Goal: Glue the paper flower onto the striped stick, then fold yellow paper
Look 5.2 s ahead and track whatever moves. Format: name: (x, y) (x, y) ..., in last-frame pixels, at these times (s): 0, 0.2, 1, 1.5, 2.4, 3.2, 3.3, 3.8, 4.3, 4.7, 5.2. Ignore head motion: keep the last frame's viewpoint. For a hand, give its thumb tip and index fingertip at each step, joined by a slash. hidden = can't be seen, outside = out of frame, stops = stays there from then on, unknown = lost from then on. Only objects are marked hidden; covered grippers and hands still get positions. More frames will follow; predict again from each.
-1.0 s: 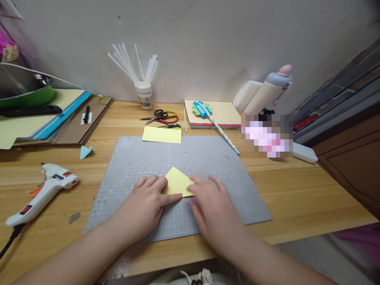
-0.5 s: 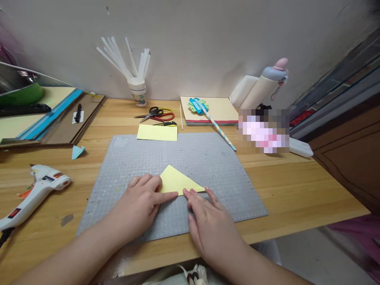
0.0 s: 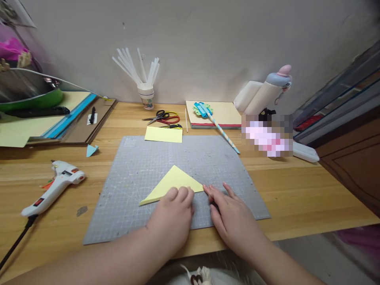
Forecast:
yellow paper triangle: (173, 181) (174, 183) (174, 184) (174, 182) (175, 184) (180, 184) (181, 179) (169, 181) (178, 196) (175, 197) (173, 195)
left hand: (191, 211)/(190, 200) (175, 219)/(178, 205) (137, 208)/(139, 206) (169, 214)/(173, 197) (137, 225)/(146, 216) (173, 196)/(173, 203) (171, 193)/(172, 197) (180, 188)/(174, 191) (166, 216)/(174, 214) (165, 214)/(172, 215) (165, 212)/(171, 215)
right hand: (215, 205)/(202, 188) (216, 206)/(203, 189) (213, 202)/(202, 190) (188, 215)/(176, 205) (216, 208)/(198, 192) (203, 192)/(200, 193) (214, 193)/(211, 186) (189, 199)/(185, 199) (195, 208)/(189, 212) (187, 215)/(185, 215) (186, 217)/(180, 203)

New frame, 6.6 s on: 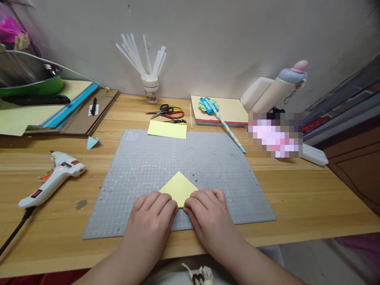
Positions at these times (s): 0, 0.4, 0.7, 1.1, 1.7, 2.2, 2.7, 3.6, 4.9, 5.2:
left hand: (173, 207)/(175, 212) (171, 206)/(173, 213) (172, 204)/(173, 212) (172, 203)/(172, 211) (171, 206)/(171, 211) (161, 203)/(160, 210) (151, 207)/(149, 210) (147, 206)/(139, 211) (177, 204)/(176, 210) (177, 204)/(176, 210)
right hand: (189, 205)/(186, 210) (189, 205)/(186, 211) (195, 202)/(195, 209) (210, 200)/(207, 207) (187, 205)/(184, 211) (186, 203)/(183, 211) (186, 203)/(184, 210) (186, 203)/(184, 210) (214, 205)/(220, 209) (196, 208)/(197, 210)

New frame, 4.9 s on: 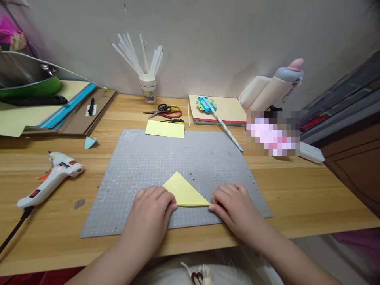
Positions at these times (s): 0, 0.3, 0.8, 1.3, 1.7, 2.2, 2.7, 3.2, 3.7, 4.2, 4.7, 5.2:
yellow paper triangle: (181, 192) (179, 190) (177, 192) (177, 192) (179, 191) (182, 191) (182, 190) (177, 191) (176, 193) (182, 191) (178, 185) (179, 188)
left hand: (173, 203)/(173, 209) (174, 203)/(173, 208) (159, 204)/(155, 208) (160, 201)/(156, 208) (172, 201)/(170, 209) (169, 197)/(169, 206) (170, 197)/(170, 205) (158, 197)/(157, 201) (141, 198)/(138, 202) (172, 203)/(172, 208) (188, 195)/(184, 191) (179, 219)/(185, 213)
right hand: (211, 204)/(216, 207) (192, 207)/(194, 209) (197, 202)/(200, 208) (194, 200)/(203, 204) (193, 201)/(203, 203) (191, 239)/(181, 235) (193, 232)/(177, 209) (202, 224)/(184, 205) (226, 220)/(207, 204) (226, 217)/(213, 209) (203, 220)/(199, 211) (202, 201)/(197, 201)

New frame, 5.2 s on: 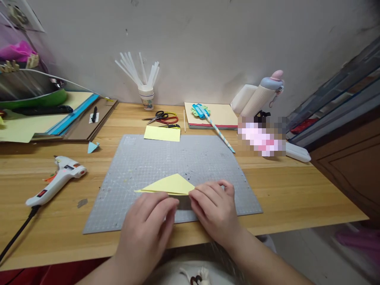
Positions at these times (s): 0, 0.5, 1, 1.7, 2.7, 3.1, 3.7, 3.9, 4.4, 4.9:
yellow paper triangle: (174, 185) (177, 192) (177, 190) (178, 193) (182, 191) (182, 190) (182, 189) (182, 188) (177, 194) (174, 190)
left hand: (173, 212)/(179, 207) (169, 206)/(172, 208) (171, 204)/(172, 211) (170, 201)/(171, 208) (184, 203)/(183, 210) (186, 204)/(186, 211) (188, 200)/(188, 208) (189, 201)/(188, 208) (160, 203)/(161, 207) (162, 203)/(162, 207)
right hand: (194, 196)/(190, 197) (188, 208)/(184, 210) (184, 204)/(180, 210) (193, 203)/(190, 209) (205, 207)/(206, 212) (205, 206)/(204, 212) (204, 203)/(205, 208) (202, 205)/(202, 209) (198, 203)/(196, 210) (175, 202)/(174, 208)

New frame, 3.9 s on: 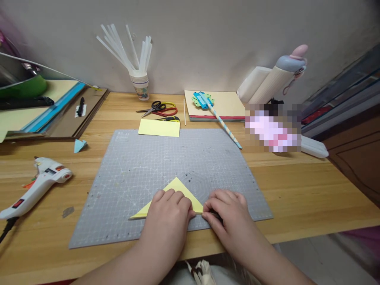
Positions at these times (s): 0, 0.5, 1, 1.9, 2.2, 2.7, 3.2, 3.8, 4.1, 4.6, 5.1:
yellow paper triangle: (181, 192) (175, 200) (172, 196) (172, 197) (175, 198) (176, 200) (177, 189) (173, 186) (174, 186) (179, 187) (178, 186)
left hand: (189, 207)/(188, 215) (157, 212)/(158, 215) (158, 211)/(159, 215) (151, 208)/(149, 212) (148, 205)/(147, 214) (147, 213)/(144, 217) (165, 201)/(163, 207) (167, 196)/(164, 205) (167, 194)/(162, 197) (173, 199)/(179, 202) (170, 196)/(180, 201)
right hand: (204, 212)/(205, 217) (201, 210)/(198, 218) (173, 210)/(173, 217) (183, 206)/(182, 214) (195, 205)/(193, 214) (212, 204)/(211, 212) (204, 196)/(203, 201) (181, 196)/(182, 200) (179, 195)/(186, 194) (204, 183)/(207, 186) (201, 216)/(194, 197)

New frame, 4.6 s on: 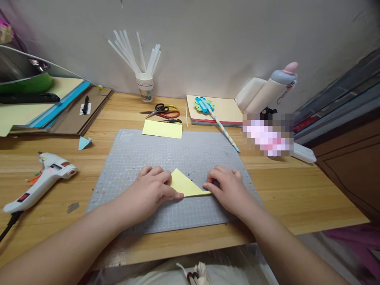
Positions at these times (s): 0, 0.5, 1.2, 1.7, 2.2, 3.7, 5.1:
yellow paper triangle: (182, 185) (182, 185) (178, 186) (179, 186) (172, 184) (176, 185) (177, 187)
left hand: (178, 196)/(183, 200) (174, 194)/(183, 199) (158, 218)/(167, 201) (150, 212)/(156, 199) (141, 206)/(152, 204) (181, 218)/(185, 202) (157, 199)/(159, 198)
right hand: (206, 182)/(209, 186) (204, 213)/(197, 196) (209, 212)/(202, 198) (210, 212)/(202, 198) (179, 216)/(168, 200) (210, 214)/(198, 192) (211, 209)/(199, 192)

